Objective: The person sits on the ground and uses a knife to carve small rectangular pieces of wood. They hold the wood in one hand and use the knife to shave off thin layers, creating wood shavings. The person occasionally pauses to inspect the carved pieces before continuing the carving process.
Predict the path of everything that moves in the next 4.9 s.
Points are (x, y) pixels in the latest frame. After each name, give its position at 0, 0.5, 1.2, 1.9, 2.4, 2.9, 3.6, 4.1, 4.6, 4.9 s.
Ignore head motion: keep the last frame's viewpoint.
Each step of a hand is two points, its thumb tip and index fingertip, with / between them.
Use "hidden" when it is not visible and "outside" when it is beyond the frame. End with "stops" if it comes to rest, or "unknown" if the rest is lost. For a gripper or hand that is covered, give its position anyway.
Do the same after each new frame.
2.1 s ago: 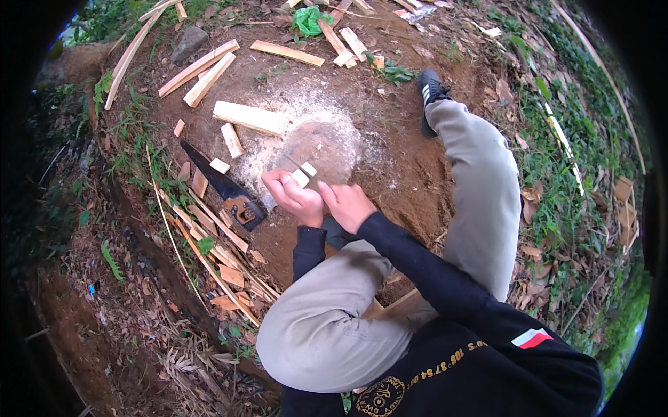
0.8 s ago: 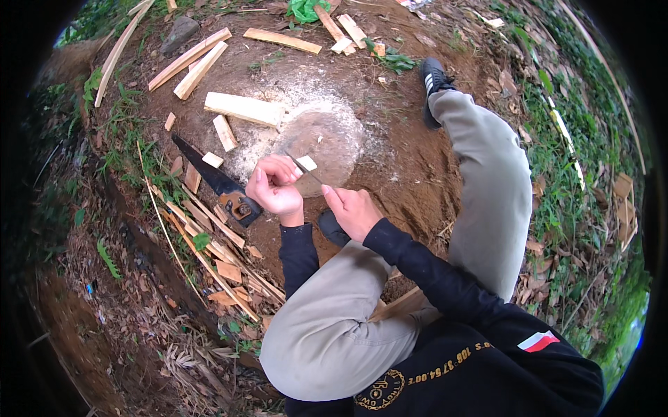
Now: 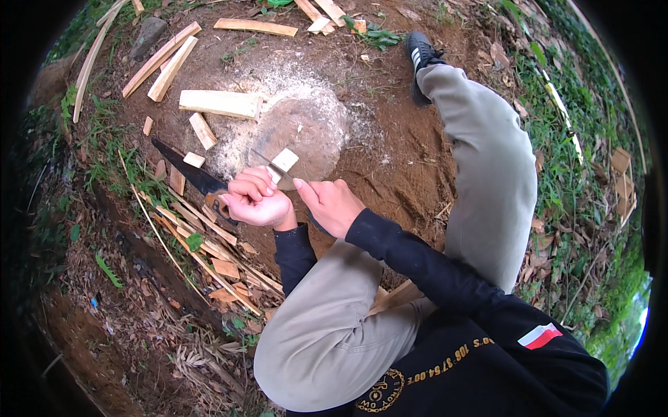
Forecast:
knife with dark handle: (284, 174) (280, 166) (294, 148) (288, 175) (285, 168) (279, 160) (293, 174) (285, 173) (299, 170) (289, 174)
left hand: (218, 198)/(256, 197) (228, 189)/(264, 193) (232, 188)/(266, 192) (227, 198)/(258, 198) (231, 187)/(262, 194) (236, 175)/(266, 186) (227, 191)/(257, 199) (230, 192)/(258, 199) stops
right hand: (299, 186)/(311, 198) (291, 181)/(304, 190) (309, 157)/(322, 171) (306, 188)/(323, 198) (300, 178)/(320, 188) (298, 173)/(312, 179) (313, 185)/(327, 197) (300, 184)/(319, 195) (319, 183)/(331, 195) (308, 188)/(323, 198)

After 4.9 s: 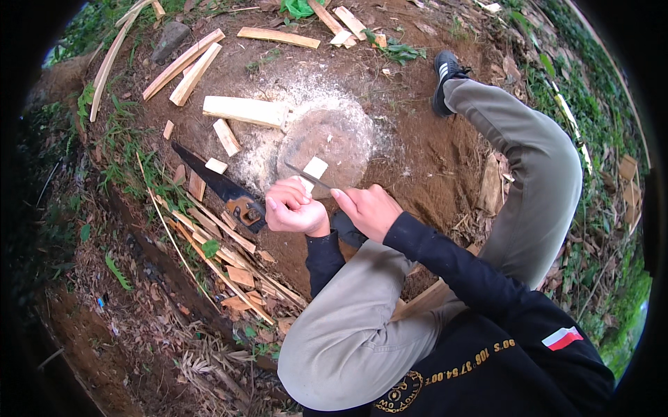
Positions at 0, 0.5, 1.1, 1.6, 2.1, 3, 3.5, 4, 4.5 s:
knife with dark handle: (318, 182) (308, 177) (318, 181) (344, 174) (322, 183) (304, 167) (321, 174) (323, 172) (327, 155)
small pale rectangular wood piece: (309, 176) (308, 176) (307, 175) (311, 175) (310, 176) (310, 171) (313, 173) (315, 169) (326, 167)
left hand: (266, 197)/(293, 206) (266, 195)/(288, 207) (266, 189)/(290, 200) (274, 187)/(297, 200) (268, 194)/(292, 204) (278, 185)/(296, 198) (284, 176)/(301, 189) (289, 168)/(307, 184) (310, 168)/(320, 185)
right hand: (338, 197)/(350, 207) (324, 188)/(338, 201) (329, 191)/(342, 200) (360, 188)/(371, 204) (340, 196)/(355, 210) (320, 181)/(337, 191) (334, 184)/(347, 195) (336, 181)/(347, 191) (343, 166)/(351, 176)

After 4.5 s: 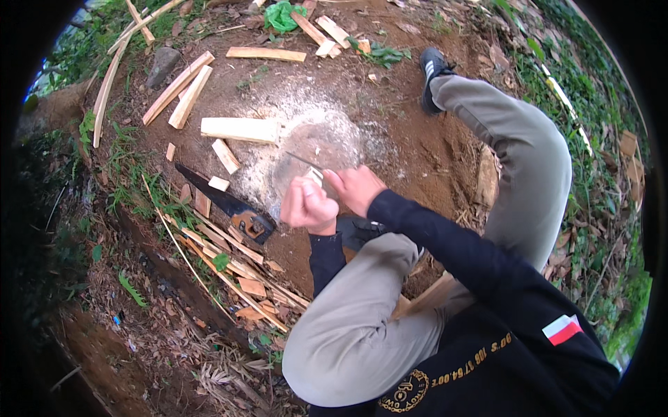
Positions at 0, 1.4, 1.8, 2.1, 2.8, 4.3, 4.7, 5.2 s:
knife with dark handle: (316, 167) (292, 151) (309, 137) (290, 162) (185, 193) (145, 189) (155, 210) (175, 193)
small pale rectangular wood piece: (312, 180) (292, 196) (298, 193) (273, 211) (206, 292) (189, 268) (197, 264) (203, 247)
left hand: (297, 182)/(309, 197) (266, 209)/(284, 220) (258, 219)/(279, 227) (219, 232)/(242, 243) (164, 309)/(195, 310) (183, 284)/(174, 257) (188, 269)/(193, 263) (195, 257)/(197, 248)
right hand: (332, 176)/(342, 184) (299, 173)/(306, 169) (315, 163)/(314, 158) (299, 182)/(303, 174) (218, 205)/(234, 179) (176, 236)/(202, 227) (201, 272)/(205, 239) (208, 244)/(227, 226)

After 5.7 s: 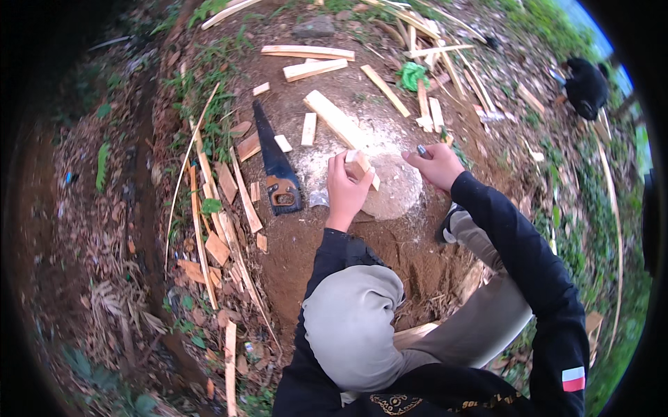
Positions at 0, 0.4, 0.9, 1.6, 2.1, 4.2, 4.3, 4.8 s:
knife with dark handle: (421, 149) (412, 190) (390, 196) (377, 197) (368, 177) (386, 191) (386, 192) (383, 185)
small pale rectangular wood piece: (361, 169) (374, 178) (384, 192) (380, 194) (382, 186) stops
left hand: (371, 172)/(352, 155) (387, 182)/(373, 171) (380, 158)/(373, 170) (377, 180)/(371, 187) (362, 162)/(360, 176) (371, 151)/(373, 171) (370, 151)/(372, 169) (369, 154)/(365, 171)
right hand: (403, 159)/(421, 174) (401, 201)/(406, 222) (402, 199)/(389, 227) (388, 195)/(372, 223) (376, 188)/(354, 211) (396, 208)/(387, 226) (395, 208)/(386, 225) (391, 199)/(383, 217)

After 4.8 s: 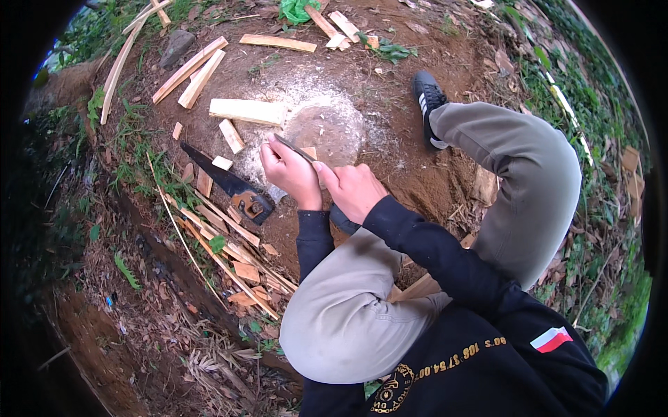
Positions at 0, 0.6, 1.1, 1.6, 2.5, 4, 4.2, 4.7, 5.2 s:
knife with dark handle: (306, 156) (307, 155) (304, 150) (299, 144) (308, 147) (310, 162) (310, 167) (308, 163) (303, 156)
left hand: (272, 137)/(284, 152) (268, 138)/(280, 148) (270, 138)/(283, 147) (266, 134)/(283, 145) (268, 136)/(284, 146) (261, 134)/(280, 149) (258, 140)/(279, 154) (258, 145)/(280, 158) (263, 147)/(282, 160)
right hand: (320, 168)/(332, 184) (318, 167)/(338, 182) (314, 162)/(334, 175) (309, 158)/(330, 168) (316, 159)/(336, 167) (328, 176)/(348, 188) (327, 180)/(347, 187) (324, 177)/(345, 183) (316, 168)/(341, 174)

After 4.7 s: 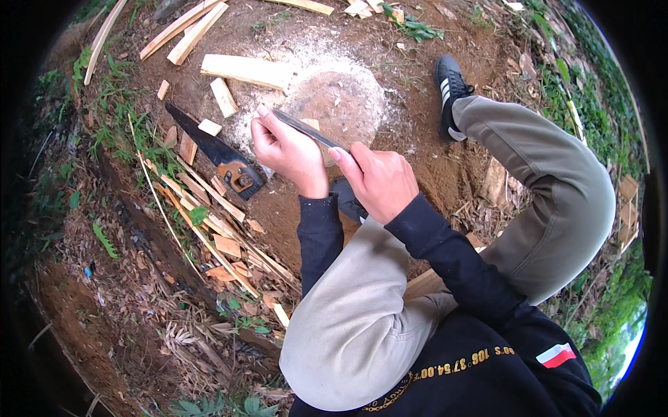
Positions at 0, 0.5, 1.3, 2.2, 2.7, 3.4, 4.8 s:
knife with dark handle: (318, 138) (313, 128) (339, 100) (337, 145) (322, 131) (309, 126) (317, 125)
small pale rectangular wood piece: (306, 126) (302, 120) (306, 129) (310, 131) (318, 128) hidden (323, 140)
left hand: (259, 109)/(283, 128) (264, 112)/(286, 130) (271, 112)/(296, 120) (298, 124)/(316, 117) (300, 127)/(320, 116) (300, 128)/(290, 137) (298, 128)/(300, 138)
right hand: (338, 157)/(361, 167) (329, 146)/(357, 155) (329, 120)/(347, 141) (352, 151)/(372, 164) (343, 150)/(370, 159) (332, 143)/(359, 153) (337, 134)/(357, 138)

